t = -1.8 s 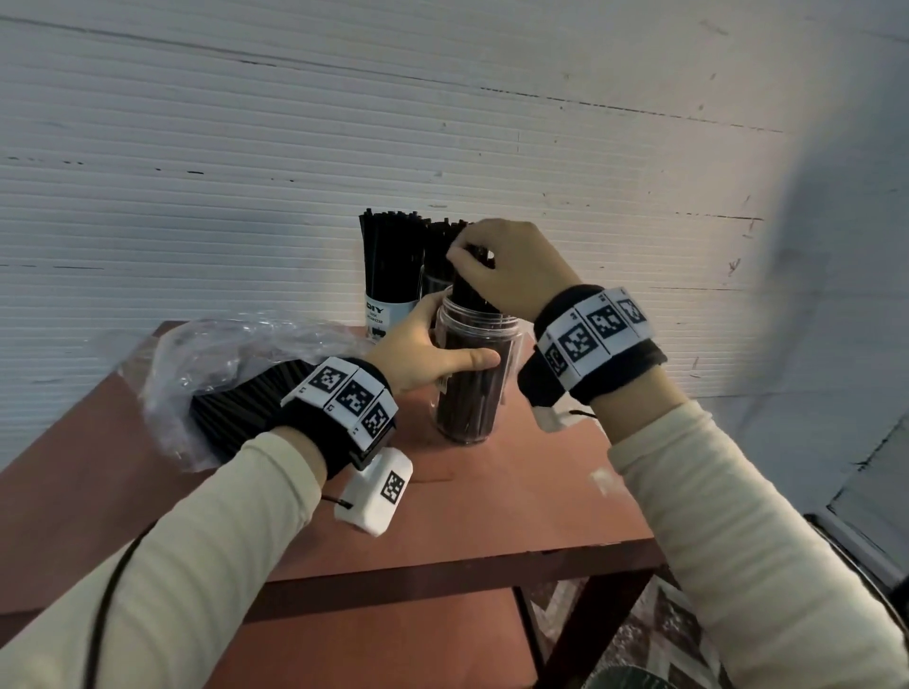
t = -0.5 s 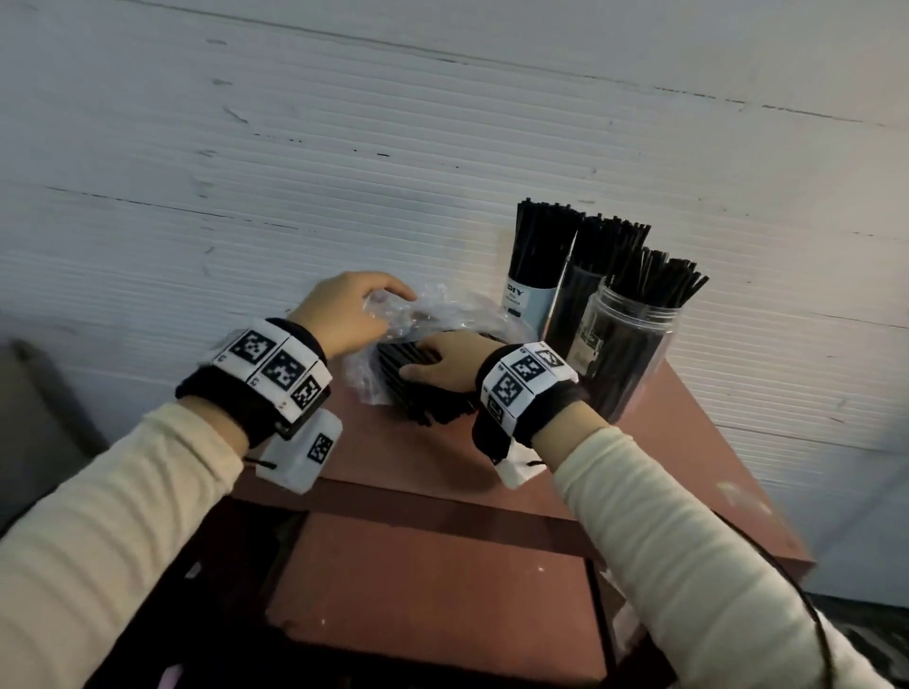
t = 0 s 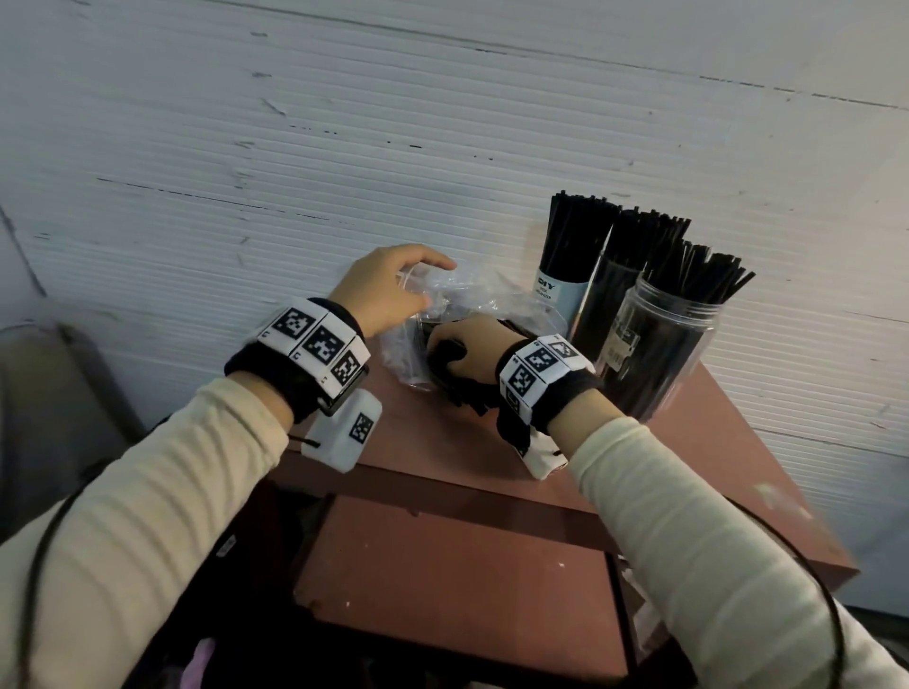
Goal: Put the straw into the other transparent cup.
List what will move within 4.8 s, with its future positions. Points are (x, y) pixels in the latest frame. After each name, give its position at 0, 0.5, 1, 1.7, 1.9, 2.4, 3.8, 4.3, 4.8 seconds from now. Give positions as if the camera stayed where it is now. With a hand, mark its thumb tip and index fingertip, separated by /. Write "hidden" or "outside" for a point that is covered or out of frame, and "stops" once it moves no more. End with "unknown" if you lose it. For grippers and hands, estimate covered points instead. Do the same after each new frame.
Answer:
clear plastic jar: (653, 352) (653, 352) (653, 352) (653, 352) (653, 352) (653, 352) (674, 350) (667, 355) (667, 355)
bundle of black straws: (449, 352) (463, 343) (532, 341) (621, 291) (592, 350) (589, 354) (756, 216) (694, 270) (678, 273)
left hand: (428, 298)/(455, 266) (430, 308)/(456, 273) (508, 369)/(540, 303) (656, 318)/(636, 326) (634, 369)/(620, 362) (617, 403)/(611, 401) (697, 342)/(661, 275) stops
right hand: (450, 362)/(427, 350) (465, 357)/(439, 346) (553, 372)/(520, 355) (652, 194)/(633, 163) (592, 276)/(577, 255) (590, 288)/(583, 258) (700, 209)/(727, 217) (696, 213)/(724, 149) (665, 247)/(649, 226)

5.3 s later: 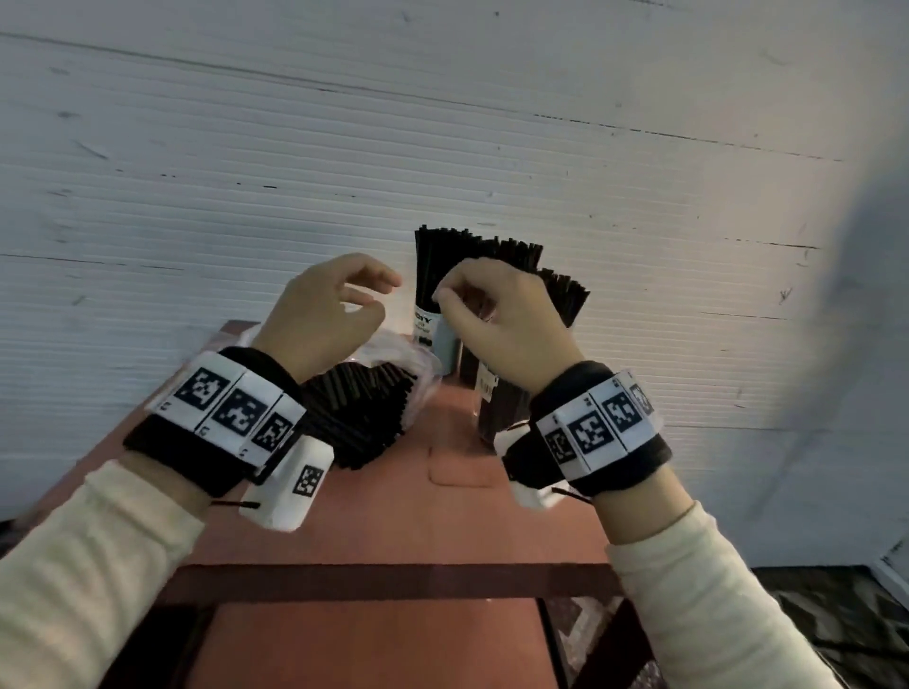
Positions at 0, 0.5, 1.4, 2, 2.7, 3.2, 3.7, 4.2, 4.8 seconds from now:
clear plastic bag of black straws: (355, 398) (310, 390) (305, 388) (317, 389) (303, 380) stops
bundle of black straws: hidden hidden (325, 394) (359, 389) (455, 362) (447, 387) (433, 397) (423, 393) (555, 279)
left hand: (374, 306)/(400, 284) (272, 364)/(309, 338) (260, 355)/(300, 320) (274, 359)/(300, 309) (443, 386)/(443, 369) (499, 388)/(485, 386) (475, 434)/(465, 422) (477, 396)/(461, 424) (552, 390)/(509, 311)
right hand: (440, 297)/(436, 307) (305, 417)/(324, 388) (329, 412)/(315, 399) (362, 412)/(339, 396) (453, 389)/(422, 325) (429, 292)/(413, 288) (416, 335)/(406, 306) (412, 325)/(452, 235) (503, 276)/(514, 284)

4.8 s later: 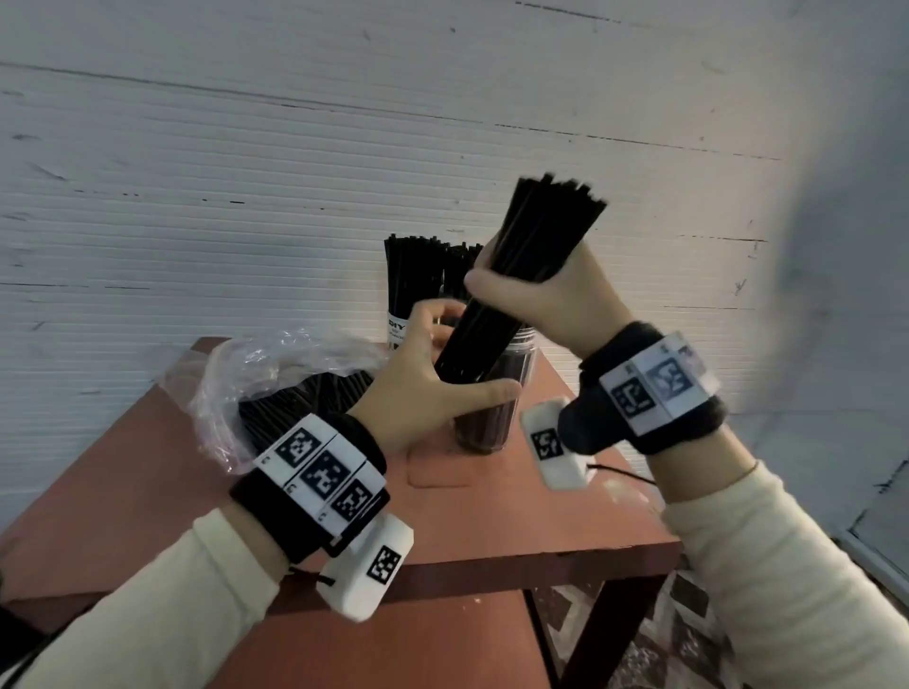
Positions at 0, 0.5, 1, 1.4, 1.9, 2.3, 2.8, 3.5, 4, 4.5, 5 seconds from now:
clear plastic jar: (490, 398) (491, 386) (492, 386) (490, 386) (491, 389) (473, 388) stops
bundle of black straws: (514, 281) (568, 213) (507, 291) (494, 307) (492, 309) hidden hidden hidden hidden hidden hidden
bundle of black straws: hidden hidden hidden hidden hidden hidden hidden (292, 431) (300, 422) (315, 408) (433, 370)
left hand: (517, 387)/(474, 313) (514, 365)/(482, 301) (513, 365)/(486, 304) (513, 366)/(485, 306) (515, 362)/(484, 303) (432, 339)/(438, 291) (266, 369)/(288, 341) (238, 386)/(271, 344) (239, 380)/(269, 339) (253, 375)/(264, 318) (429, 401)/(420, 388)
right hand: (464, 281)/(475, 287) (547, 185)/(559, 183) (488, 272)/(495, 246) (487, 273)/(476, 261) (475, 291)/(466, 260) (459, 265)/(455, 239) (287, 428)/(300, 413) (290, 453)/(268, 419) (293, 440)/(273, 433) (342, 431)/(306, 423) (432, 396)/(399, 368)

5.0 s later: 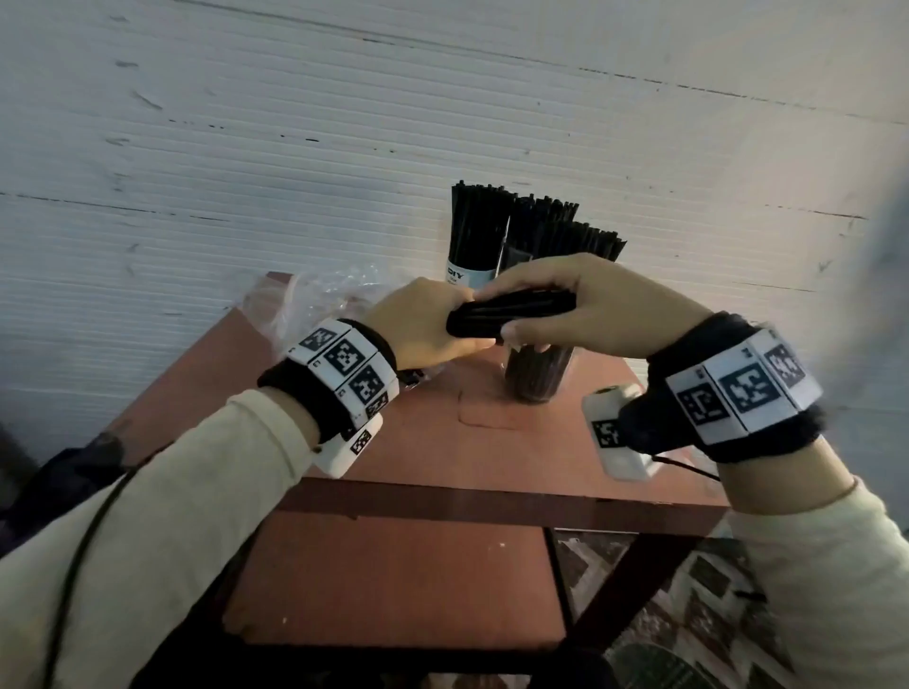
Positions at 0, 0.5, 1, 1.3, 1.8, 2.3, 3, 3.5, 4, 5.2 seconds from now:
clear plastic jar: (540, 359) (540, 359) (540, 359) (540, 359) (555, 334) (551, 333) (550, 337) (549, 338) (544, 345) (544, 345)
bundle of black straws: (500, 311) (488, 344) (509, 336) (558, 300) (676, 142) (604, 213) (572, 249) (564, 255) hidden hidden
left hand: (490, 342)/(481, 330) (534, 362)/(515, 375) (549, 373)/(544, 391) (587, 362)/(574, 334) (581, 326)/(544, 245) (574, 320)/(542, 249) (567, 325)/(542, 248) (567, 323)/(537, 250) (453, 268)/(485, 251) (321, 301)/(358, 267)
right hand: (500, 332)/(471, 303) (488, 289)/(468, 263) (470, 343)/(486, 278) (512, 293)/(529, 301) (638, 124)/(658, 134) (558, 207)/(584, 220) (564, 224)/(560, 199) (549, 239)/(544, 204) (502, 238)/(498, 245) (375, 361)/(355, 334)

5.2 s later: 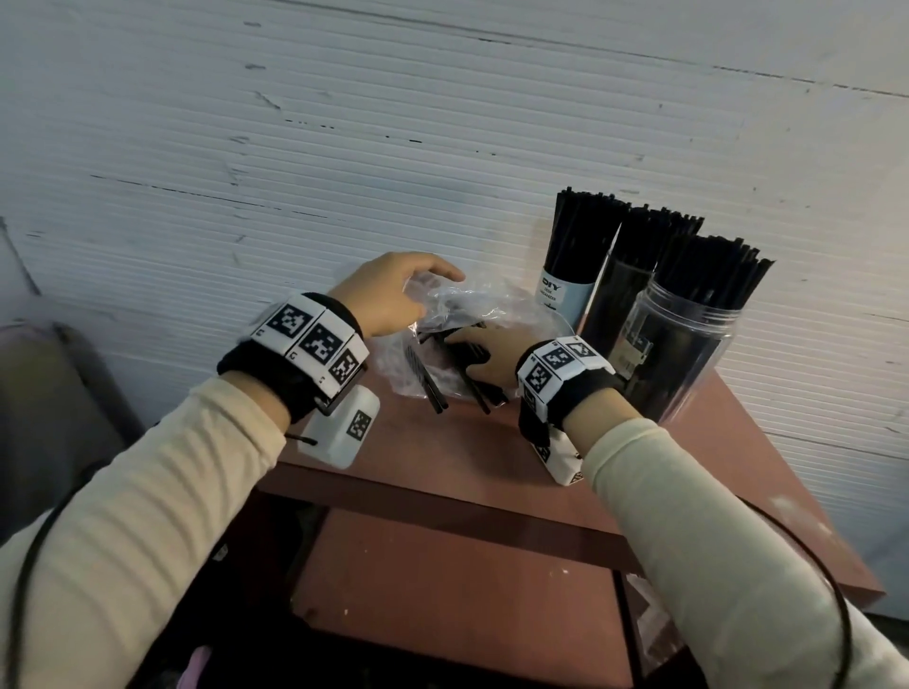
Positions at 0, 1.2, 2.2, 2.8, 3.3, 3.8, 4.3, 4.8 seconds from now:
clear plastic jar: (668, 355) (668, 355) (668, 355) (668, 355) (668, 355) (668, 355) (656, 370) (661, 368)
bundle of black straws: (469, 354) (487, 345) (638, 314) (620, 386) (642, 353) (837, 222) (844, 171) (810, 162)
left hand: (425, 307)/(465, 274) (416, 309)/(460, 265) (615, 338)/(610, 326) (685, 431)/(655, 402) (685, 395)/(655, 416) (777, 366)/(708, 269) (703, 353)/(656, 271) (745, 307)/(699, 275)
right hand: (465, 370)/(446, 340) (496, 367)/(478, 353) (649, 321)/(619, 276) (611, 303)/(601, 292) (633, 315)/(658, 251) (742, 238)/(758, 250) (807, 141)/(817, 149) (774, 140)/(778, 160)

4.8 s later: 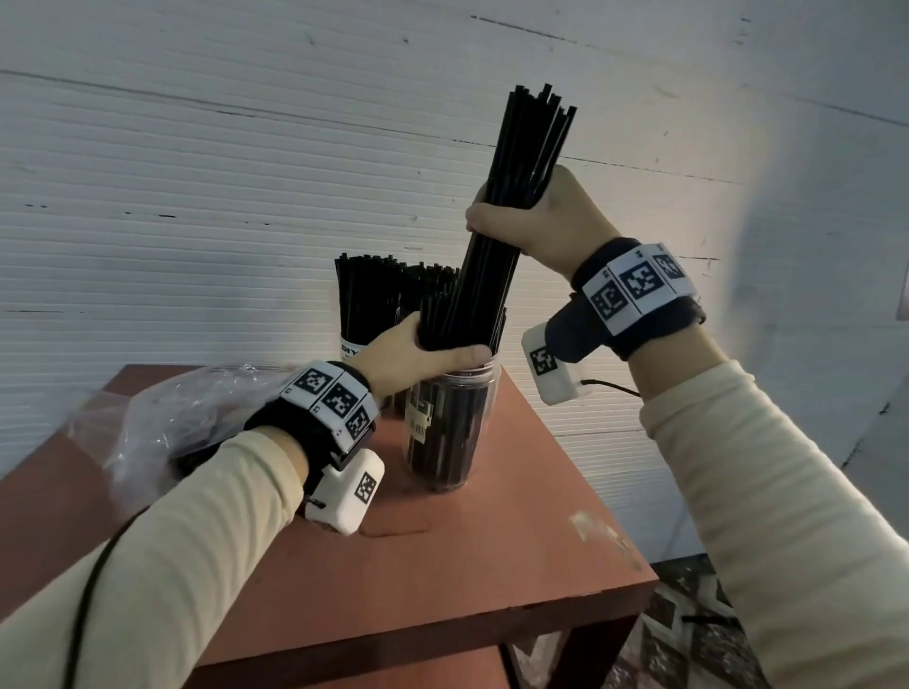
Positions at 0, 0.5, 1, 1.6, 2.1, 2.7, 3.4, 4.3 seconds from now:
bundle of black straws: (504, 227) (486, 227) (508, 245) (481, 278) (475, 291) (463, 325) (461, 327) (455, 323)
left hand: (491, 358)/(466, 326) (490, 340)/(459, 313) (469, 350)/(462, 324) (476, 388)/(450, 319) (489, 381)/(434, 323) (473, 380)/(429, 340) (466, 384)/(433, 343) (474, 382)/(435, 338)
right hand: (470, 211)/(484, 226) (452, 211)/(469, 225) (478, 225)/(484, 240) (446, 271)/(463, 283) (477, 219)/(503, 149) (475, 326)/(465, 299) (497, 283)/(472, 283) (444, 261)/(493, 198)

